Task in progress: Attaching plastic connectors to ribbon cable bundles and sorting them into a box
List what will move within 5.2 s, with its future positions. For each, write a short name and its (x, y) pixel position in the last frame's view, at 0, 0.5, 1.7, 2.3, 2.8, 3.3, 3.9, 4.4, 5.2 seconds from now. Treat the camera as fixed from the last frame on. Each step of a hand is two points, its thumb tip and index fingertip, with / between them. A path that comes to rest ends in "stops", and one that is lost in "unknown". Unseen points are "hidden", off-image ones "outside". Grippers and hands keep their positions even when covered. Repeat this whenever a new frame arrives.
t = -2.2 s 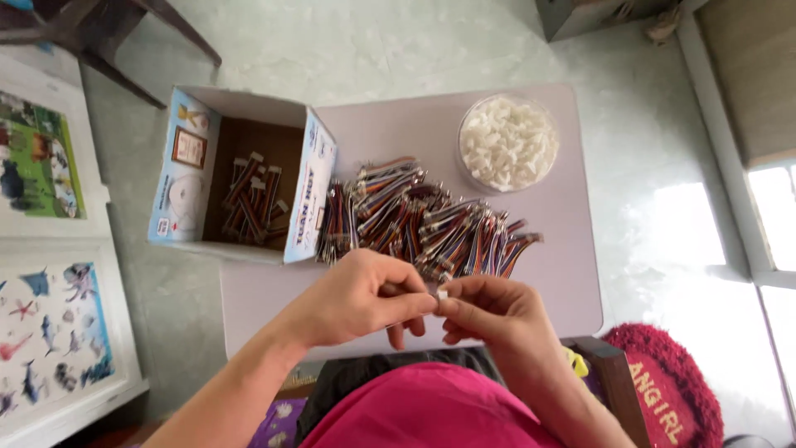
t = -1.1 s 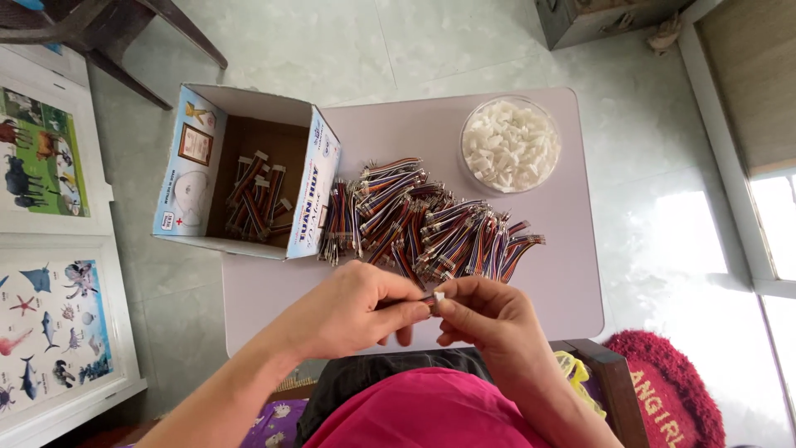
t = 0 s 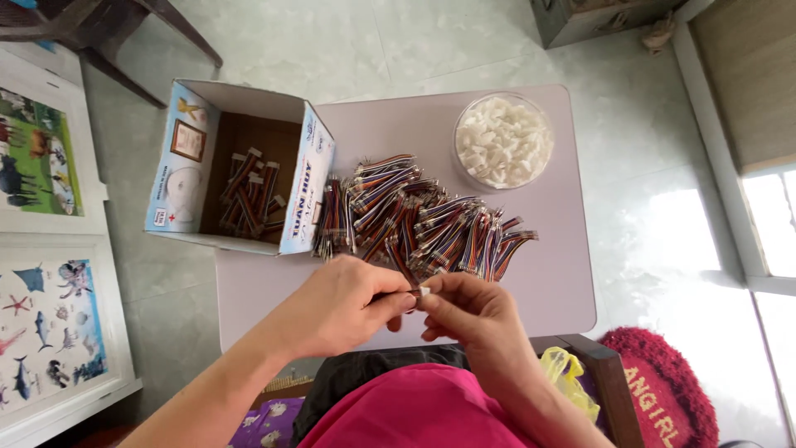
handful of white plastic connectors: hidden hidden hidden hidden hidden (540, 148) (492, 227) (440, 312) (462, 298)
multicolored ribbon cable: hidden hidden hidden hidden hidden (389, 247) (385, 230) (432, 257) (444, 246)
left hand: (412, 297)/(396, 325) (416, 285)/(401, 304) (315, 189)/(317, 198) (372, 231)/(370, 220) (408, 274)/(390, 293) (392, 260)/(388, 273) (371, 243)/(367, 216) (407, 282)/(410, 253) (421, 265)/(422, 262)
right hand: (423, 299)/(420, 298) (425, 287)/(419, 279) (496, 204)/(491, 201) (499, 148)/(501, 145) (506, 122)/(515, 101) (546, 111)/(541, 124) (425, 245)/(405, 251) (409, 277)/(391, 274) (481, 238)/(487, 229)

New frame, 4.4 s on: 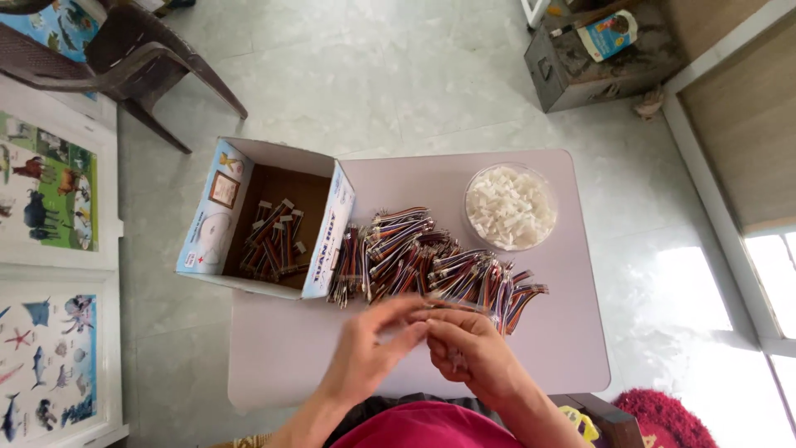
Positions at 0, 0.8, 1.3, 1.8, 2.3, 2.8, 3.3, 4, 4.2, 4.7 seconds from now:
handful of white plastic connectors: (458, 361) (482, 348) (502, 337) hidden hidden hidden hidden (483, 341) (482, 345) (483, 350)
multicolored ribbon cable: (450, 305) (464, 295) (474, 288) (437, 286) (435, 289) (425, 311) (433, 367) (415, 332) (415, 347) (408, 349)
left hand: (430, 329)/(431, 301) (439, 313)/(440, 310) (465, 296)/(477, 283) (425, 285)/(425, 271) (451, 327)/(465, 310) (422, 284)/(442, 277) (461, 345)/(473, 358) (442, 338)/(457, 338) (443, 348)/(444, 367) (438, 363)/(429, 381)
right hand: (428, 324)/(409, 321) (495, 288)/(500, 279) (491, 285)/(496, 284) (454, 327)/(454, 329) (454, 337)/(466, 359) (430, 348)/(415, 361) (453, 314)/(454, 339) (468, 322)/(456, 308) (452, 329)/(446, 313) (445, 349)/(437, 346)

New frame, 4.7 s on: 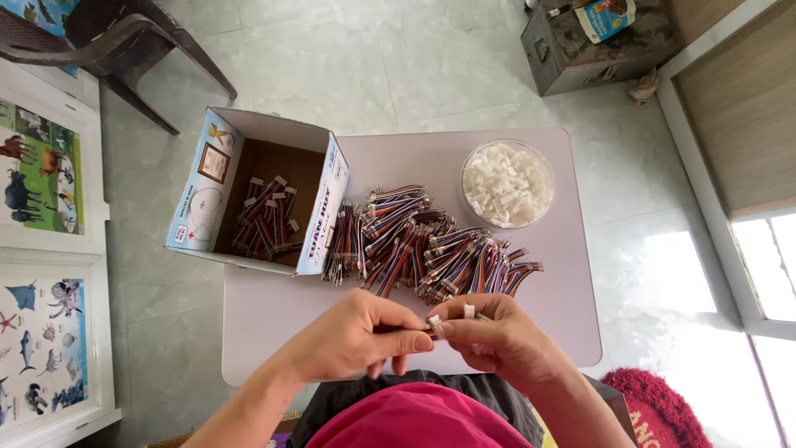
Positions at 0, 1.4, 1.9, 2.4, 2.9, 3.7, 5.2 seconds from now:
handful of white plastic connectors: (476, 331) (472, 319) (472, 321) (472, 320) (459, 329) hidden hidden
multicolored ribbon cable: (400, 330) (395, 320) (391, 314) (398, 309) (391, 317) hidden hidden
small white plastic connector: (437, 326) (434, 324) (425, 319) (430, 309) (419, 318) hidden hidden
multicolored ribbon cable: hidden hidden hidden hidden hidden (392, 273) (416, 303)
left hand: (431, 344)/(422, 361) (422, 335)/(418, 348) (416, 328)/(405, 347) (419, 316)/(408, 343) (409, 325)/(386, 352) (386, 290)/(378, 301) (427, 310)/(432, 317)
right hand: (438, 330)/(430, 328) (440, 328)/(441, 328) (424, 325)/(426, 325) (429, 314)/(426, 316) (413, 321)/(411, 329) (435, 300)/(420, 303) (433, 287)/(423, 300)

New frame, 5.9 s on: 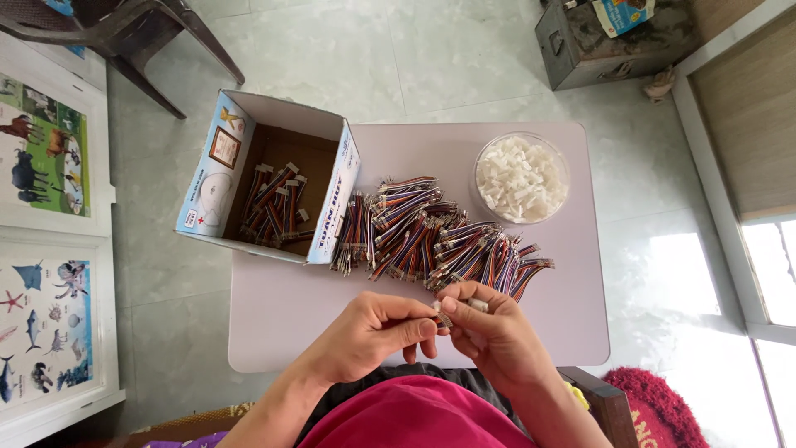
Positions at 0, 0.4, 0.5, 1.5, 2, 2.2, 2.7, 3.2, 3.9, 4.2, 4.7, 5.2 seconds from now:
handful of white plastic connectors: (476, 306) (483, 322) (487, 321) (496, 316) (494, 321) (492, 323) (486, 320) (492, 321) (494, 327) (494, 327) (492, 330) (501, 322)
multicolored ribbon cable: (413, 322) (421, 342) (417, 329) (411, 322) (409, 325) (404, 336) (404, 329) (405, 335) (415, 331) (413, 333) (417, 320) (426, 318)
small white plastic connector: (438, 305) (447, 324) (451, 319) (448, 324) (445, 328) (442, 329) (440, 327) (445, 328) (449, 332) (446, 332) (447, 322) (453, 314)
left hand: (436, 328)/(437, 348) (445, 348)/(457, 356) (441, 341)/(440, 355) (439, 340)/(436, 354) (436, 345)/(431, 358) (433, 347)/(429, 359) (431, 344)/(424, 357) (435, 341)/(431, 356) (439, 343)/(438, 356) (439, 344)/(433, 359) (444, 333)/(434, 355) (437, 303)/(427, 334)
right hand: (445, 304)/(446, 302) (455, 328)/(441, 329) (459, 328)/(445, 325) (453, 326)/(444, 321) (452, 332)/(442, 323) (451, 334)/(443, 325) (447, 333)/(438, 324) (452, 335)/(444, 325) (457, 336)/(444, 331) (453, 340)/(444, 328) (446, 328)/(445, 328) (454, 319)/(451, 319)

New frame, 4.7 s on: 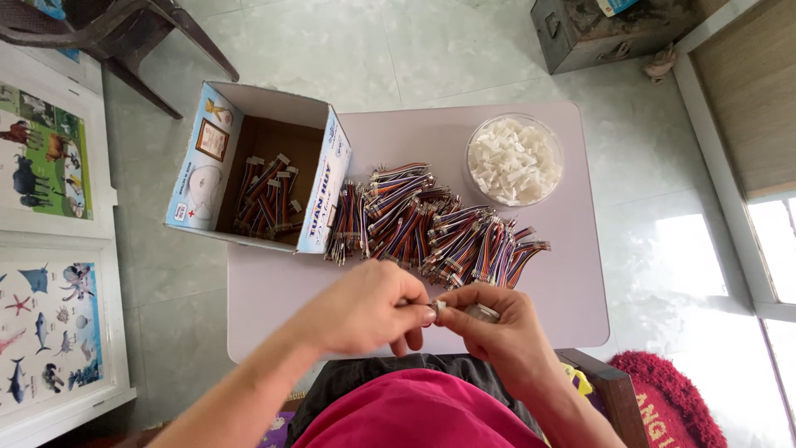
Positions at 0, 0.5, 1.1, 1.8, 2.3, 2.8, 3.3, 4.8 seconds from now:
handful of white plastic connectors: (484, 312) (493, 304) (493, 303) (497, 308) (494, 304) (489, 313) (505, 292) hidden
multicolored ribbon cable: (408, 305) (415, 302) (408, 299) (418, 302) (420, 301) (417, 302) (297, 186) hidden
small white plastic connector: (439, 306) (444, 298) (447, 298) (452, 302) (453, 294) (446, 304) (310, 179) hidden
left hand: (434, 316)/(424, 339) (424, 286)/(416, 317) (427, 291)/(425, 302) (442, 297)/(432, 314) (449, 312)/(419, 345) (438, 308)/(409, 326) (300, 216)/(315, 206) (441, 303)/(447, 312)
right hand: (438, 312)/(438, 312) (445, 303)/(443, 303) (448, 303)/(446, 301) (453, 310)/(450, 310) (456, 301)/(452, 299) (446, 308)/(445, 308) (464, 282)/(462, 283) (446, 275)/(425, 286)

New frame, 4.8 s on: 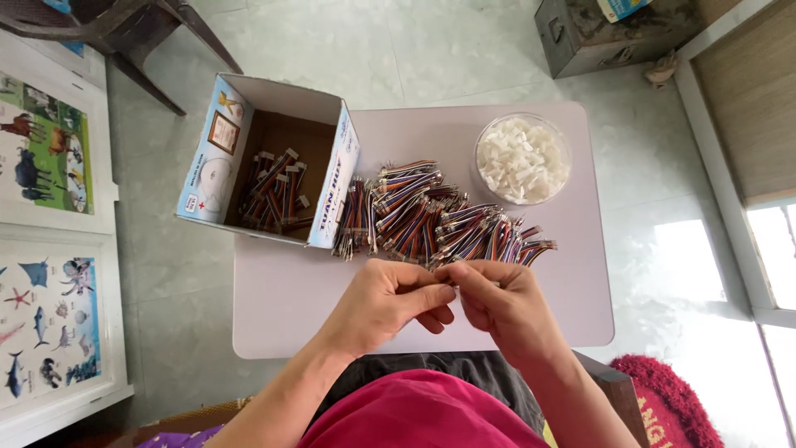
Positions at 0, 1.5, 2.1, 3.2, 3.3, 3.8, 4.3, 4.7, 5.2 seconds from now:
handful of white plastic connectors: hidden (494, 329) hidden hidden hidden hidden hidden (487, 297) (498, 289)
multicolored ribbon cable: (442, 284) (424, 303) (411, 312) (411, 311) (410, 308) (395, 308) (403, 295) (412, 286) (424, 279)
left hand: (453, 293)/(457, 303) (444, 313)/(441, 330) (442, 309)/(439, 325) (434, 316)/(429, 329) (432, 316)/(430, 330) (422, 310)/(417, 325) (425, 305)/(419, 321) (435, 301)/(425, 316) (444, 283)/(433, 307)
right hand: (457, 267)/(435, 278) (460, 302)/(451, 296) (460, 302)/(449, 293) (453, 312)/(440, 298) (449, 307)/(437, 296) (445, 307)/(434, 294) (442, 301)/(435, 290) (442, 295)/(440, 292) (452, 286)/(448, 284)

